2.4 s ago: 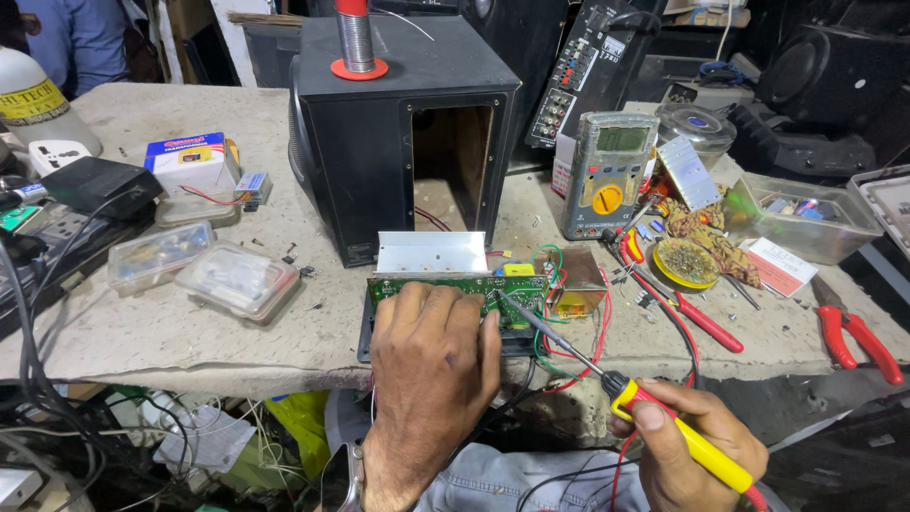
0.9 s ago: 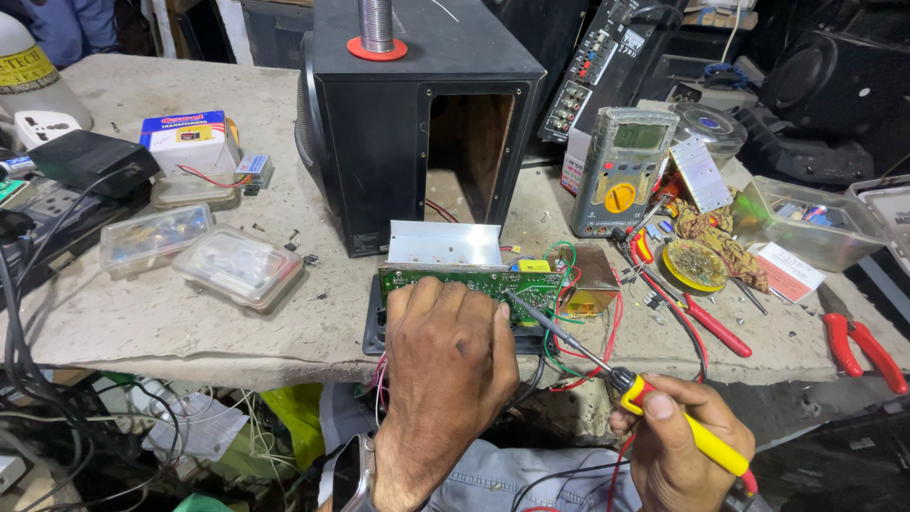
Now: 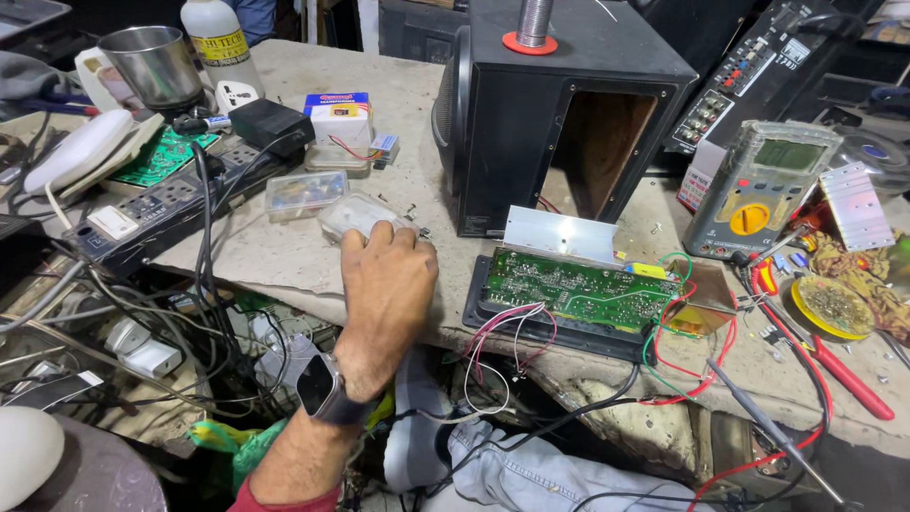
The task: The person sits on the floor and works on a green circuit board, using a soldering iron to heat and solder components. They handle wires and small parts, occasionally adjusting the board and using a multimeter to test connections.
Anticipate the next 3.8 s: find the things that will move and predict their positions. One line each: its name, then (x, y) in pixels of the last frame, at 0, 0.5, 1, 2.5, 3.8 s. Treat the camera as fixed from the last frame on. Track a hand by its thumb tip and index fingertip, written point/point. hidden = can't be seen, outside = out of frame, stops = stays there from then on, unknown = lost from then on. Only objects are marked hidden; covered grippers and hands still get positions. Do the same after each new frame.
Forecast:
yellow and red soldering iron: outside outside (895, 501) (720, 429) (715, 406)
green circuit board with heat sink: (576, 292) (576, 292) (576, 292) (577, 264) (581, 267)
left hand: (421, 267)/(422, 259) (388, 272)/(376, 209) unknown

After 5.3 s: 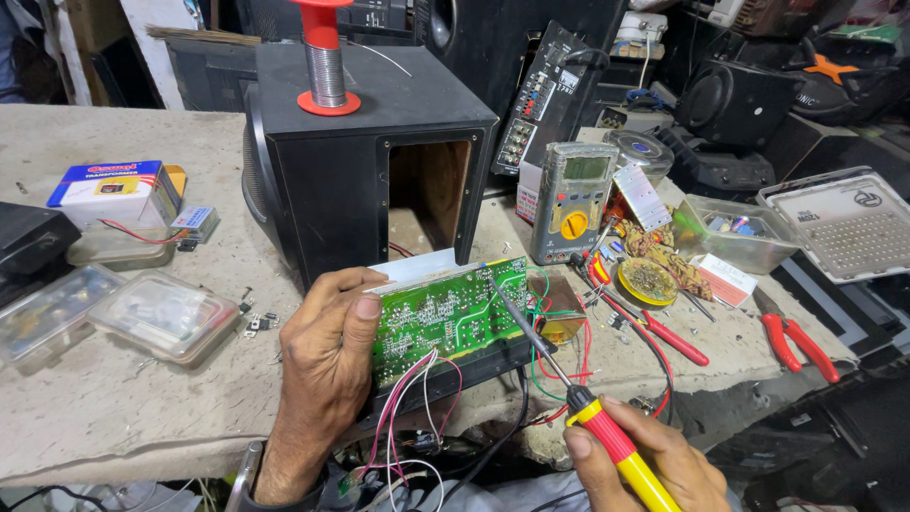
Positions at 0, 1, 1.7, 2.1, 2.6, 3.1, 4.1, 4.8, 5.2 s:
yellow and red soldering iron: (586, 411) (575, 409) (560, 419) (651, 448) (687, 410) (696, 451) (600, 393) (599, 395) (613, 404)
green circuit board with heat sink: (441, 316) (441, 316) (440, 316) (443, 317) (422, 323) (445, 317) stops
left hand: (375, 297)/(395, 289) (378, 299)/(396, 289) (376, 299)/(397, 292) (371, 299)/(390, 293) (352, 307)/(365, 314) (371, 297)/(389, 290) stops
right hand: (579, 430)/(612, 405) (564, 428)/(599, 406) (547, 431)/(586, 411) (627, 454)/(668, 432) (679, 415)/(713, 401) (692, 461)/(701, 431) (600, 412)/(624, 389) (598, 415)/(628, 390) (617, 426)/(642, 402)

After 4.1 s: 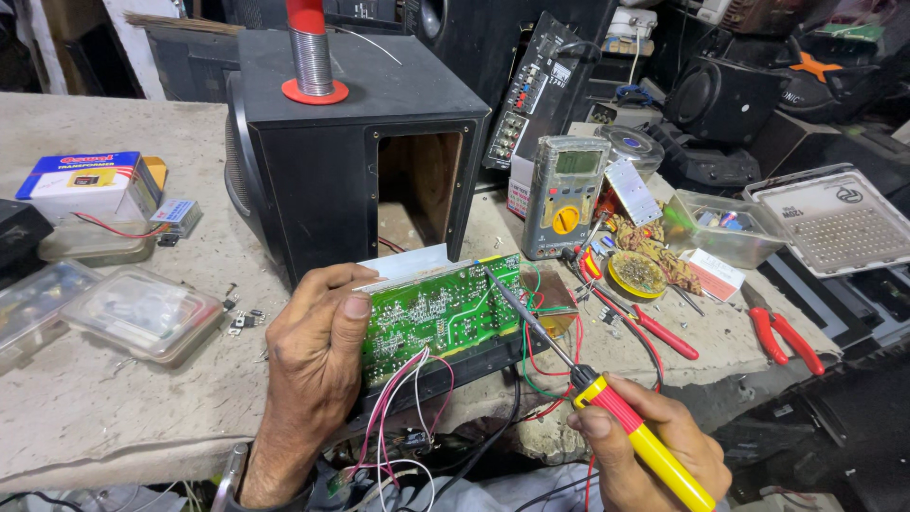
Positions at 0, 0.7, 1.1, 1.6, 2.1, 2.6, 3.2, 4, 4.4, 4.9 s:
yellow and red soldering iron: (591, 388) (591, 391) (605, 399) (704, 400) (745, 426) (587, 405) (585, 396) (586, 396) (558, 411) (679, 415)
right hand: (592, 407)/(616, 384) (590, 411)/(619, 386) (609, 422)/(633, 397) (691, 412)/(726, 398) (724, 442)/(759, 424) (585, 426)/(610, 397) (582, 415)/(607, 387) (580, 414)/(607, 388) (545, 426)/(582, 411) (653, 419)/(699, 407)

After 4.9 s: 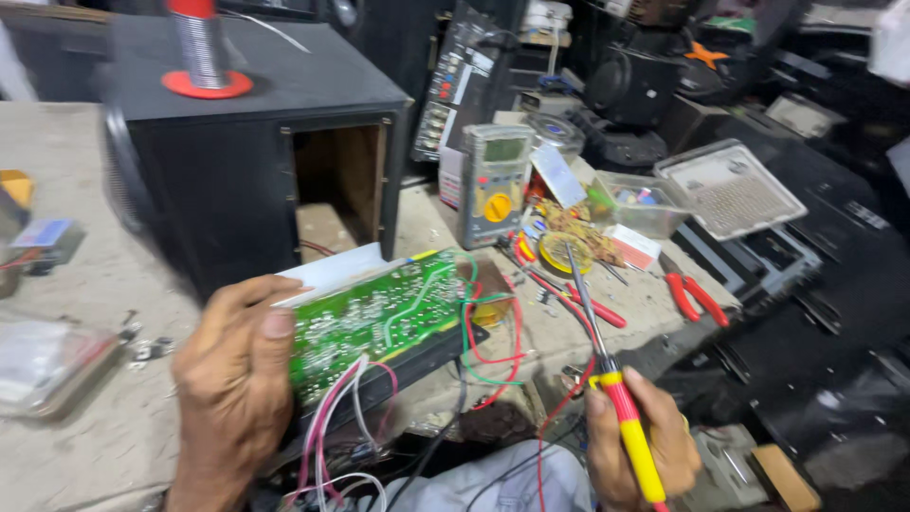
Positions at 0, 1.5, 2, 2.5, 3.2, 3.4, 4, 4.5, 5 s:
yellow and red soldering iron: (611, 381) (533, 374) (544, 378) (534, 387) stops
right hand: (590, 389)/(628, 372) (540, 393)/(554, 363) (549, 395)/(562, 368) (538, 400)/(552, 371) (537, 400)/(551, 370) stops

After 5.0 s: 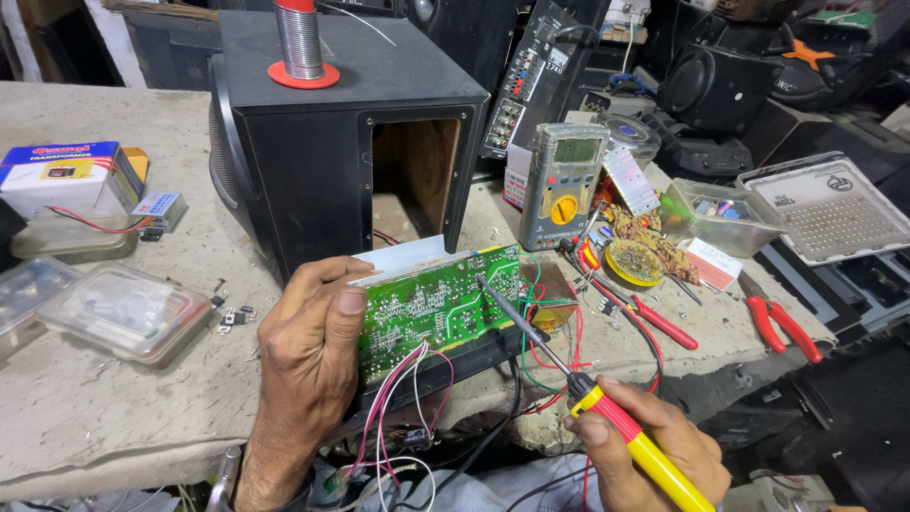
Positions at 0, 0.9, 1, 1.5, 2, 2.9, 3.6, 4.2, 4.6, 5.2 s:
yellow and red soldering iron: (589, 397) (549, 431) (590, 448) (695, 377) (671, 451) (585, 402) (599, 399) stops
left hand: (358, 290)/(382, 279) (359, 283)/(380, 275) (358, 285)/(379, 276) (349, 288)/(364, 291) (357, 287)/(380, 282) stops
right hand: (588, 414)/(608, 382) (532, 433)/(572, 428) (570, 446)/(622, 439) (676, 376)/(709, 367) (677, 453)/(671, 419) (592, 414)/(607, 390) (614, 408)/(628, 389) (605, 406)/(619, 385) stops

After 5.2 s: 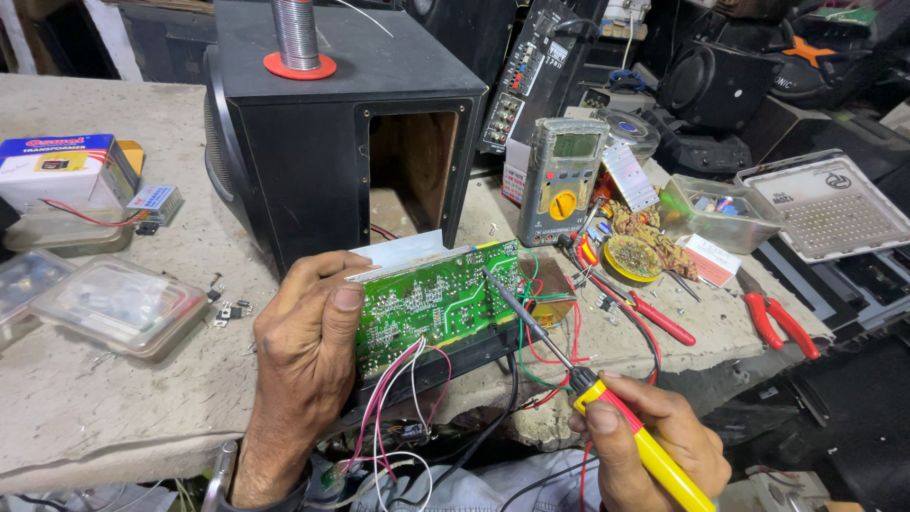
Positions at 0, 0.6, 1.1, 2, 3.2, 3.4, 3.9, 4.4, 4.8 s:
yellow and red soldering iron: (591, 391) (593, 393) (651, 388) (713, 395) (581, 394) (583, 391) (593, 396) (692, 372) (665, 424)
right hand: (604, 401)/(615, 381) (607, 398)/(618, 383) (681, 390)/(673, 383) (695, 407)/(720, 393) (582, 408)/(603, 382) (589, 405)/(606, 380) (600, 413)/(618, 386) (665, 370)/(703, 363) (667, 436)/(674, 404)

